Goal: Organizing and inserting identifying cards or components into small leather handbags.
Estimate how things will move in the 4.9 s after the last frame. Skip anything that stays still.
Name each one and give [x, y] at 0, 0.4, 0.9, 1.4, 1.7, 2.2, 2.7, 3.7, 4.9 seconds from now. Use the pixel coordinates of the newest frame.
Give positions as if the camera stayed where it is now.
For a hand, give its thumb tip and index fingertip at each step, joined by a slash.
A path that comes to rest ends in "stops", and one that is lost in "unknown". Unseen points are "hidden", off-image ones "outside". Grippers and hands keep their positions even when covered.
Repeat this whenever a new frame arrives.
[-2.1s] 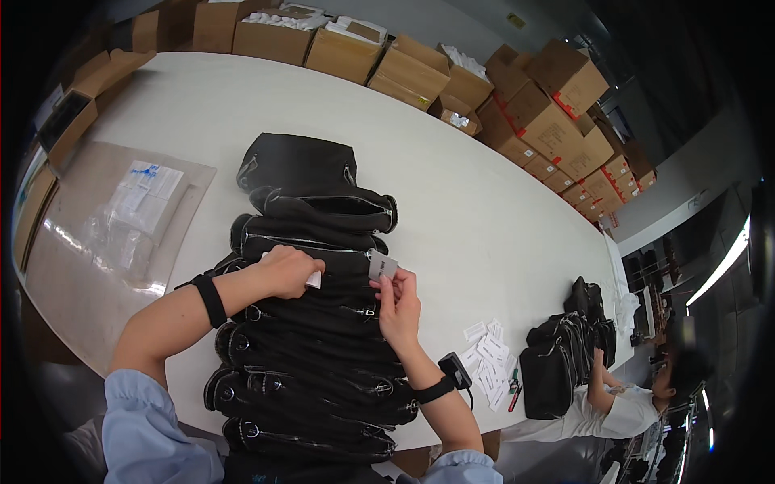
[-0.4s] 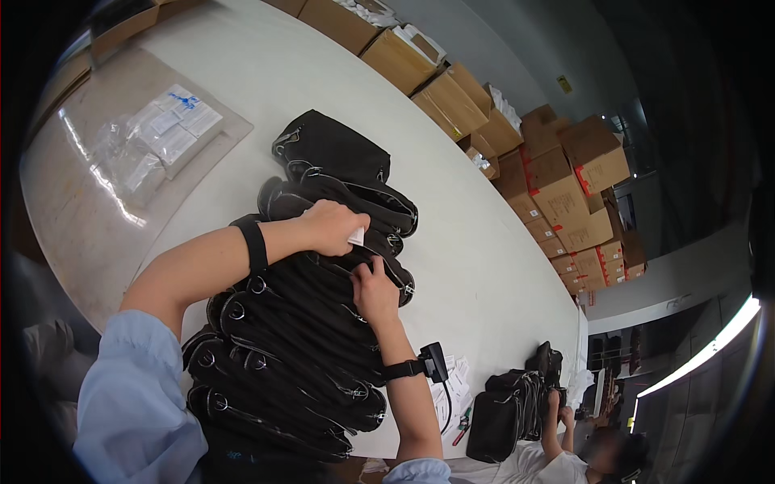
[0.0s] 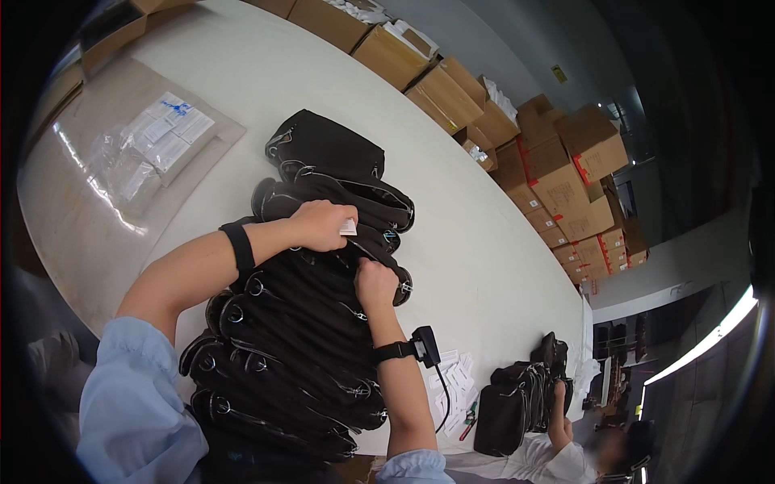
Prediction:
stack of white cards: [348, 227] [311, 278] [278, 360] [298, 237] [301, 209] [293, 265] [305, 314] [315, 263] [301, 332]
white brand card: hidden hidden [301, 366] [304, 282] [296, 281] hidden hidden hidden hidden
white brand card: hidden hidden hidden hidden hidden hidden [349, 314] [325, 300] hidden
black leather handbag: [309, 288] [309, 288] [309, 288] [309, 288] [304, 264] [310, 269] [315, 273] stops
black leather handbag: [303, 311] [303, 311] [303, 311] [303, 311] [303, 311] hidden hidden [317, 298] [313, 296]
left hand: [344, 240]/[349, 224] [334, 225]/[359, 251] [305, 356]/[320, 347] [295, 253]/[301, 238] [304, 230]/[304, 213] [329, 229]/[343, 247] [330, 291]/[340, 296] [322, 281]/[320, 268] [313, 342]/[317, 341]
right hand: [359, 265]/[361, 265] [320, 285]/[323, 277] [313, 366]/[311, 363] [324, 294]/[321, 286] [314, 293]/[310, 283] [296, 282]/[300, 271] [348, 319]/[341, 317] [337, 320]/[336, 312] [395, 347]/[392, 339]

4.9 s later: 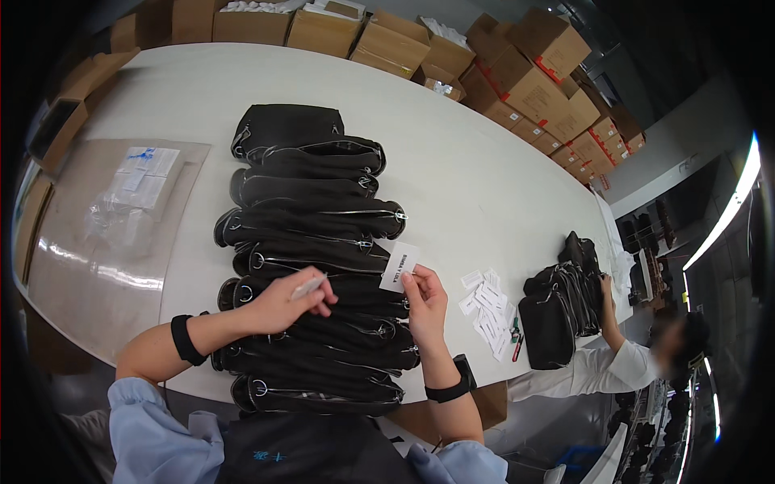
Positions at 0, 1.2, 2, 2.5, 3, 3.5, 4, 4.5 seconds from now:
stack of white cards: [308, 287] [316, 252] [262, 314] [261, 350] [252, 338] [242, 332] [247, 325] [247, 323]
black leather handbag: [339, 294] [342, 277] [333, 290] stops
left hand: [320, 292]/[326, 292] [326, 262]/[314, 255] [276, 321]/[282, 303] [256, 328]/[279, 319] [258, 323]/[268, 311] [247, 311]/[258, 299] [252, 304]/[260, 292] [248, 300]/[254, 289]
right hand: [403, 276]/[399, 270] [355, 297]/[353, 288] [310, 350]/[310, 325] [266, 373]/[281, 353] [361, 326]/[369, 323] [422, 299]/[427, 299] [436, 323]/[433, 321] [460, 312]/[455, 307]

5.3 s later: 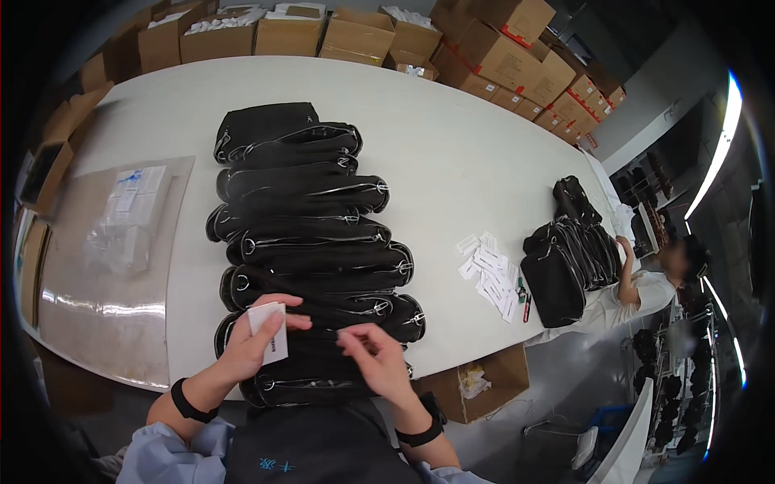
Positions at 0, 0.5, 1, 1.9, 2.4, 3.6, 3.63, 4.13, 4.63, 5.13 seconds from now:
stack of white cards: [269, 332] [281, 343] [310, 310] [293, 343] [308, 364] [286, 266] [285, 266] [282, 264] [279, 303] [283, 304]
white brand card: hidden hidden [343, 327] [345, 342] [343, 363] [303, 289] [301, 287] hidden hidden hidden
black leather handbag: [315, 298] [315, 298] [315, 298] [315, 298] [315, 298] [301, 279] [302, 278] [306, 280] [322, 278] [322, 278]
left hand: [277, 310]/[294, 298] [293, 325]/[310, 317] [328, 312]/[338, 305] [298, 352]/[314, 338] [308, 380]/[319, 355] [287, 274]/[287, 262] [288, 275]/[287, 263] [287, 266]/[284, 259] [285, 263]/[323, 273] [312, 315]/[316, 308]
right hand: [345, 337]/[344, 329] [292, 353]/[298, 351] [346, 334]/[337, 335] [347, 347]/[348, 344] [338, 366]/[339, 351] [331, 300]/[318, 285] [331, 298]/[317, 283] [317, 303]/[317, 298] [286, 316]/[294, 317] [356, 322]/[347, 312]

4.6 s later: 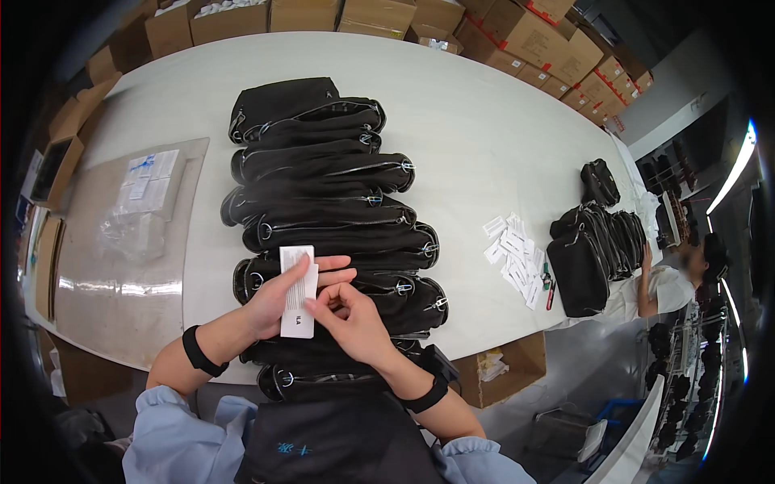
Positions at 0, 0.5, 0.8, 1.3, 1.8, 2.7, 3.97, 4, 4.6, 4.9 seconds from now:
stack of white cards: [298, 292] [302, 293] [300, 296] [321, 313] [336, 326] [329, 265] [326, 263] [326, 263] [311, 288] [325, 312]
white brand card: hidden [354, 309] [351, 306] [474, 295] [458, 306] [350, 312] [344, 316] [346, 313] hidden hidden
left hand: [304, 251]/[345, 260] [333, 306]/[338, 297] [327, 314]/[333, 297] [316, 322]/[328, 303] [324, 331]/[345, 316] [344, 276]/[337, 271] [343, 274]/[335, 270] [343, 274]/[335, 270] [321, 239]/[355, 251] [352, 274]/[378, 282]
right hand: [306, 305]/[314, 305] [379, 311]/[370, 302] [377, 315]/[374, 298] [470, 304]/[471, 299] [454, 315]/[456, 310] [377, 314]/[367, 301] [373, 323]/[360, 309] [374, 321]/[362, 307] [345, 323]/[348, 320] [345, 321]/[338, 315]

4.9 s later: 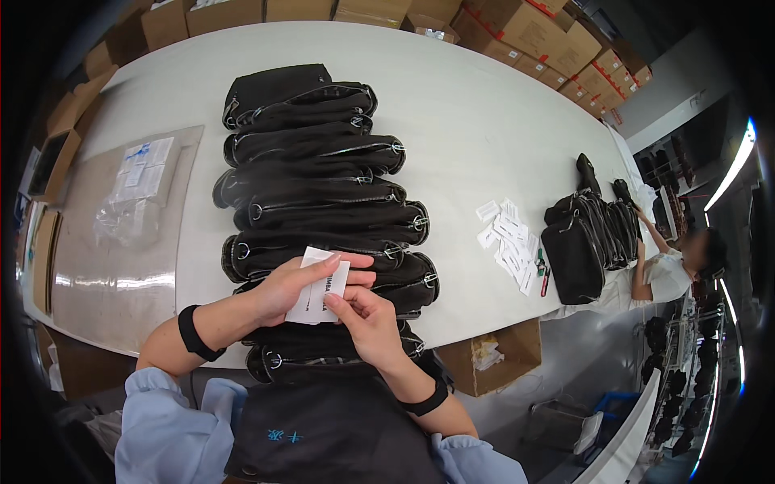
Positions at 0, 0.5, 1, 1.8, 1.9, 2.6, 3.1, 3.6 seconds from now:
stack of white cards: [311, 288] [286, 316] [282, 260] [285, 273] [284, 270] [289, 317] [322, 369] [298, 300]
white brand card: [332, 288] [432, 294] [312, 334] hidden hidden hidden hidden hidden
white brand card: hidden hidden hidden hidden hidden [310, 309] [445, 341] [338, 365]
black leather handbag: [315, 335] [331, 317] [316, 313] [306, 312] [303, 310] [316, 316] [328, 321] [328, 321]
black leather handbag: [321, 361] [321, 361] [321, 361] [321, 361] [321, 361] [321, 361] [344, 347] [331, 351]
left hand: [337, 249]/[366, 259] [296, 328]/[291, 316] [298, 272]/[290, 261] [301, 289]/[295, 276] [299, 284]/[294, 275] [310, 301]/[333, 281] [320, 374]/[339, 355] [320, 325]/[320, 300]
right hand: [332, 299]/[326, 293] [439, 303]/[435, 298] [336, 344]/[326, 336] [328, 319]/[321, 311] [318, 308]/[314, 302] [314, 324]/[315, 322] [446, 349]/[449, 342] [362, 372]/[355, 364]

